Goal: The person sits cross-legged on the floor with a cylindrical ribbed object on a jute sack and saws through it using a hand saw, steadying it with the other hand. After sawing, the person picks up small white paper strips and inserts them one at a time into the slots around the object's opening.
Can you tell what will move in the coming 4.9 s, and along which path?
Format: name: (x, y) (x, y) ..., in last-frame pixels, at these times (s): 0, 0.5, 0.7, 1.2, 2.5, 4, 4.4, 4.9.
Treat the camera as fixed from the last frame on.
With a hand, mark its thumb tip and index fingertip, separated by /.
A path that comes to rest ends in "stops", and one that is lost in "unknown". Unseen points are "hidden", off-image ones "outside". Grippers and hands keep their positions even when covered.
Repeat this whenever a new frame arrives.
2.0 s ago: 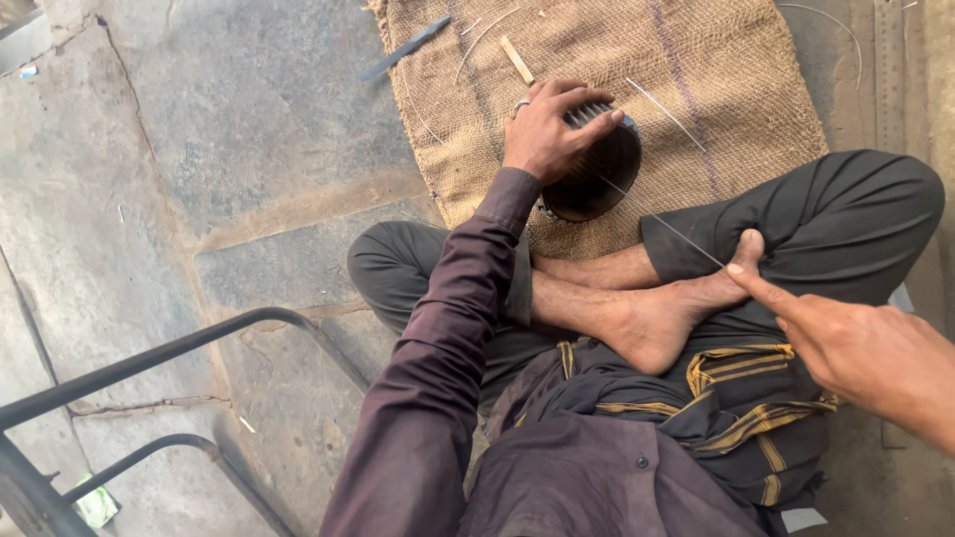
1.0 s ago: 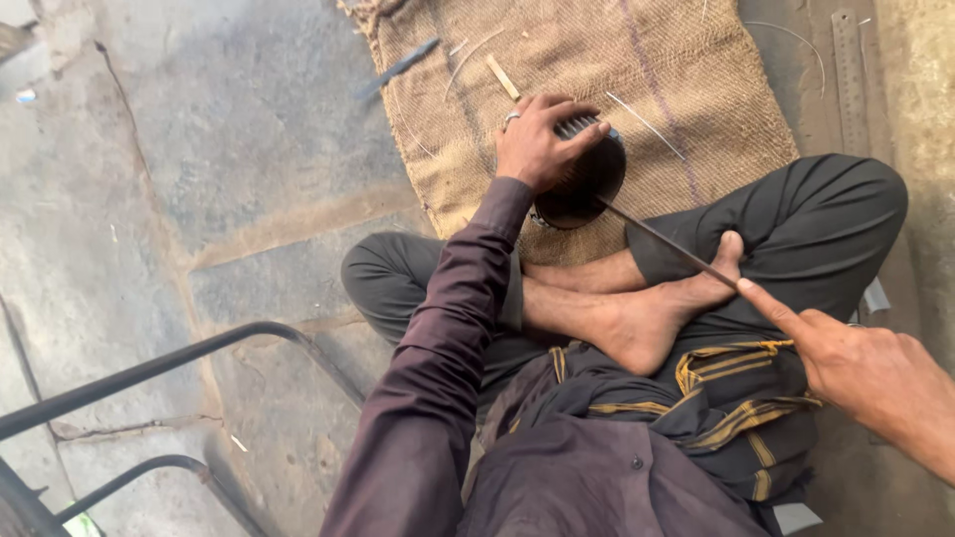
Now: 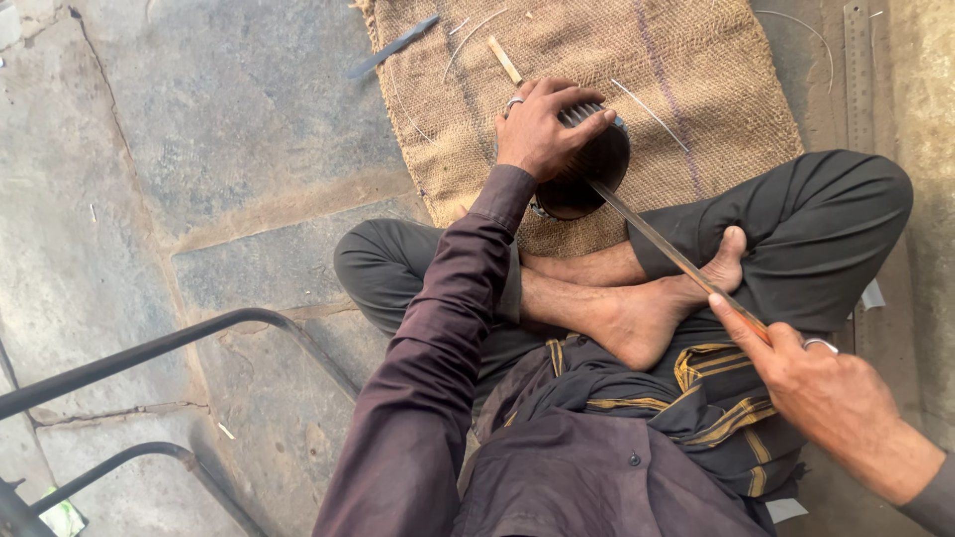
ribbed cylindrical motor stator: (576, 158) (579, 162) (577, 161) (578, 160) (578, 161) (545, 163) (561, 159) (567, 165)
orange and black hand saw: (722, 300) (711, 277) (702, 272) (698, 261) (655, 232) outside (758, 232) (755, 37)
left hand: (612, 120)/(595, 99) (627, 134)/(610, 112) (623, 134)/(606, 111) (623, 131)/(606, 106) (623, 133)/(606, 111) (562, 104)/(563, 102) (580, 108)/(580, 99) (591, 118)/(588, 108)
right hand: (788, 347)/(722, 300) (774, 351)/(706, 275) (768, 338)/(710, 269) (749, 317)/(702, 252) (700, 279)/(649, 225) outside (771, 309)/(744, 272) (779, 80)/(768, 124)

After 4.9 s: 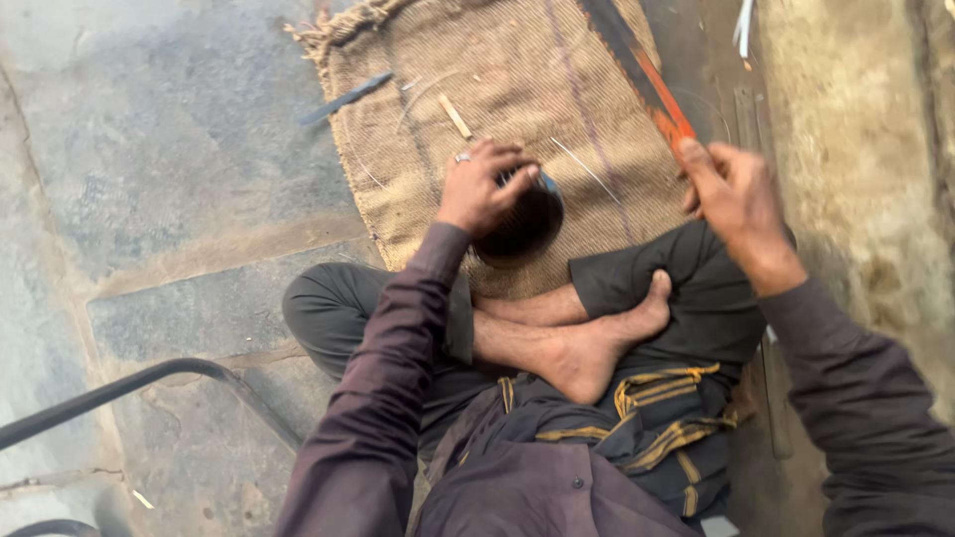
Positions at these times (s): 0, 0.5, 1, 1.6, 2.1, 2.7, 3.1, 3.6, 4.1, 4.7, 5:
ribbed cylindrical motor stator: (513, 212) (512, 230) (512, 227) (498, 217) (487, 212) (434, 182) (423, 184) (418, 190) (415, 191) (423, 187) (478, 205)
orange and black hand saw: (668, 112) (594, 120) (606, 124) outside outside stops
bunch of white paper strips: hidden hidden hidden hidden hidden (715, 311) (715, 311) (696, 307) (733, 308) (758, 355) (718, 353)
left hand: (534, 171)/(531, 161) (537, 237)/(537, 214) (535, 224)/(536, 202) (508, 178)/(513, 167) (488, 163)/(496, 157) (405, 101)/(399, 129) (397, 101)/(382, 135) (390, 109)/(372, 142) (389, 105)/(372, 136) (407, 137)/(402, 123) (488, 177)/(498, 158)
right hand: (689, 147)/(683, 182) (625, 87)/(638, 134) (635, 103)/(655, 140) outside (814, 287)/(819, 270) (712, 347)/(762, 331) (707, 321)/(742, 303) (644, 339)/(712, 303) (674, 329)/(722, 300) (692, 365)/(737, 342) (700, 367)/(713, 334)

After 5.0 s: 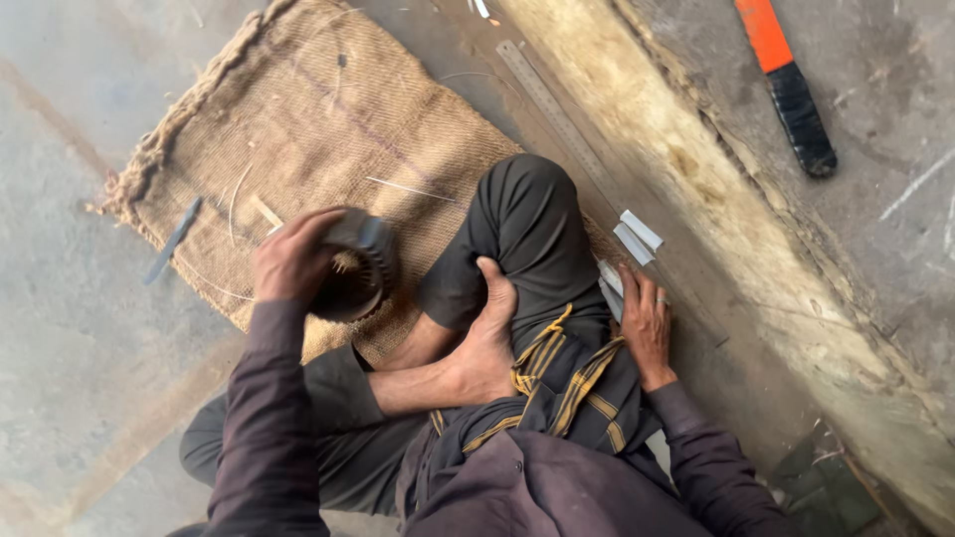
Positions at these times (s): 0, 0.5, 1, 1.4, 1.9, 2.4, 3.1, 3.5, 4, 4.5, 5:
ribbed cylindrical motor stator: (346, 265) (396, 235) (397, 232) (388, 221) (404, 260) (382, 246) (335, 265) stops
bunch of white paper strips: (610, 288) (600, 299) (577, 309) stops
folded white paper strip: hidden hidden (674, 260) (689, 239) (694, 245) (521, 273) (467, 305) (434, 317) (446, 309) (435, 329) (441, 275)
left hand: (341, 236)/(339, 216) (398, 200)/(378, 178) (337, 231)/(333, 211) (361, 193)/(352, 175) (419, 254)/(406, 230) (347, 222)/(348, 205) (429, 329)/(413, 301) (404, 331)/(403, 323) (424, 346)/(405, 312) (427, 343)/(413, 325) (360, 307)/(352, 285)
right hand: (633, 291)/(624, 257) (649, 282)/(657, 277) (685, 260)/(686, 253) (704, 249)/(703, 241) (705, 258)/(703, 243) (540, 277)/(526, 262) (502, 299)/(487, 289) (474, 332)/(476, 252) (483, 303)/(469, 293) (457, 349)/(450, 298) (448, 287)/(435, 259)

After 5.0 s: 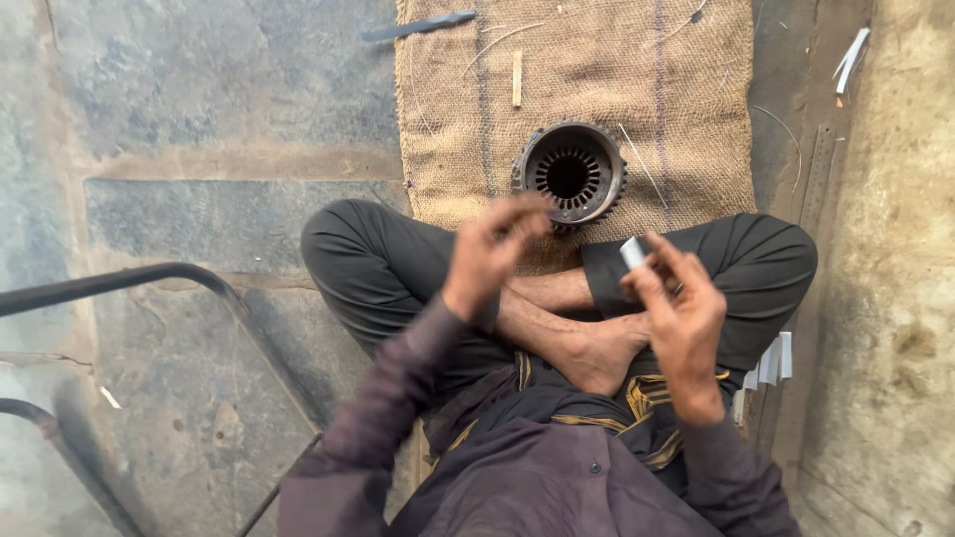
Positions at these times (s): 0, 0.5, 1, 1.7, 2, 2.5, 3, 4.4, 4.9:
ribbed cylindrical motor stator: (570, 176) (582, 191) (583, 199) (577, 184) (586, 209) (627, 170) (711, 248) (585, 183) (590, 198)
folded white paper strip: (637, 260) (633, 226) (612, 232) (730, 215) (675, 215) (717, 163) (907, 312) (631, 214) (620, 232)
left hand: (541, 225)/(547, 201) (566, 86)/(569, 80) (597, 112)/(602, 111) (594, 108)/(601, 109) (554, 136)/(577, 150) (589, 124)/(613, 121) (659, 248)/(693, 229) (581, 88)/(604, 99) (625, 118)/(641, 159)
right hand: (636, 274)/(642, 243) (618, 222)/(631, 207) (615, 238)/(618, 225) (740, 209)/(752, 206) (682, 214)/(674, 201) (735, 159)/(717, 147) outside (620, 214)/(627, 195) (618, 238)/(616, 226)

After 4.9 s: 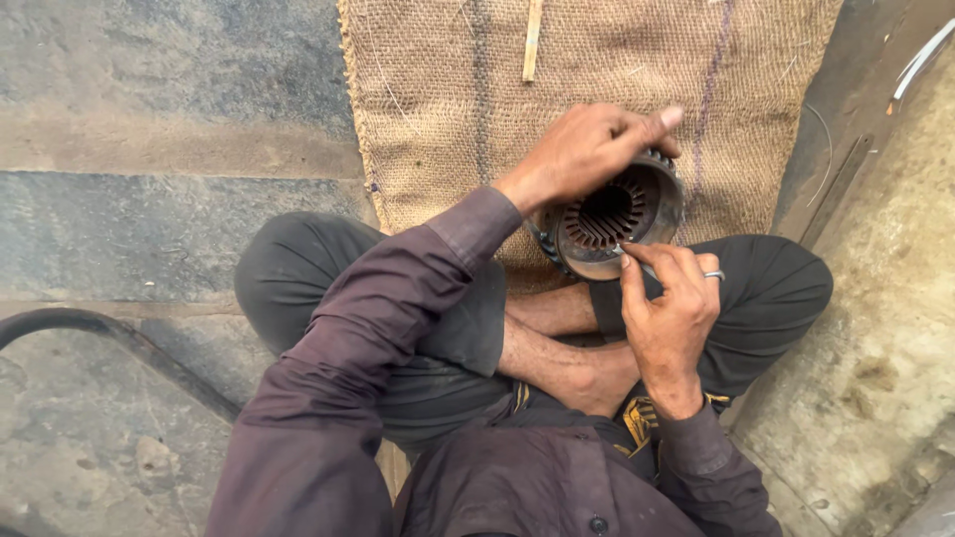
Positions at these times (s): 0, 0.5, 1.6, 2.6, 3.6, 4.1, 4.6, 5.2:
ribbed cylindrical motor stator: (604, 212) (601, 219) (555, 207) (553, 152) (551, 158) (547, 155) (542, 162) (545, 163)
folded white paper strip: (633, 254) hidden (638, 169) (653, 182) (631, 176) (626, 177) (614, 181) (608, 174)
left hand: (670, 119)/(665, 155) (675, 216)/(674, 198) (524, 133)/(517, 112) (599, 134)/(595, 89) (591, 103)/(593, 90) (583, 101)/(585, 85) (576, 106)/(585, 94) (575, 112)/(584, 100)
right hand: (629, 259)/(630, 248) (614, 263)/(618, 255) (638, 159)/(630, 146) (638, 146)/(643, 123) (610, 151)/(623, 127) (602, 153)/(619, 131) (590, 167)/(618, 132) (587, 174)/(613, 137)

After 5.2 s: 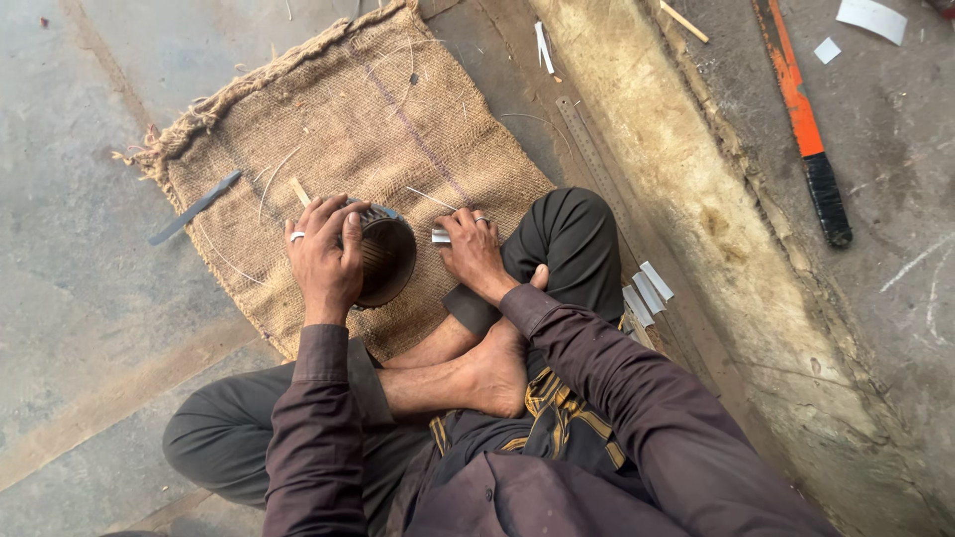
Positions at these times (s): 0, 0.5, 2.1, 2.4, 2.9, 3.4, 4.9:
ribbed cylindrical motor stator: (369, 255) (367, 255) (369, 258) (368, 258) (372, 260) (379, 250) (350, 236)
wooden block: hidden hidden hidden hidden hidden outside (358, 162)
left hand: (355, 217)/(366, 208) (354, 217)/(365, 208) (358, 218)/(367, 208) (357, 231)/(367, 219) (394, 246)/(398, 236) (435, 237)/(430, 226) (266, 191)/(291, 174)
right hand: (438, 246)/(432, 214) (438, 247)/(432, 216) (476, 174)/(486, 131) unknown

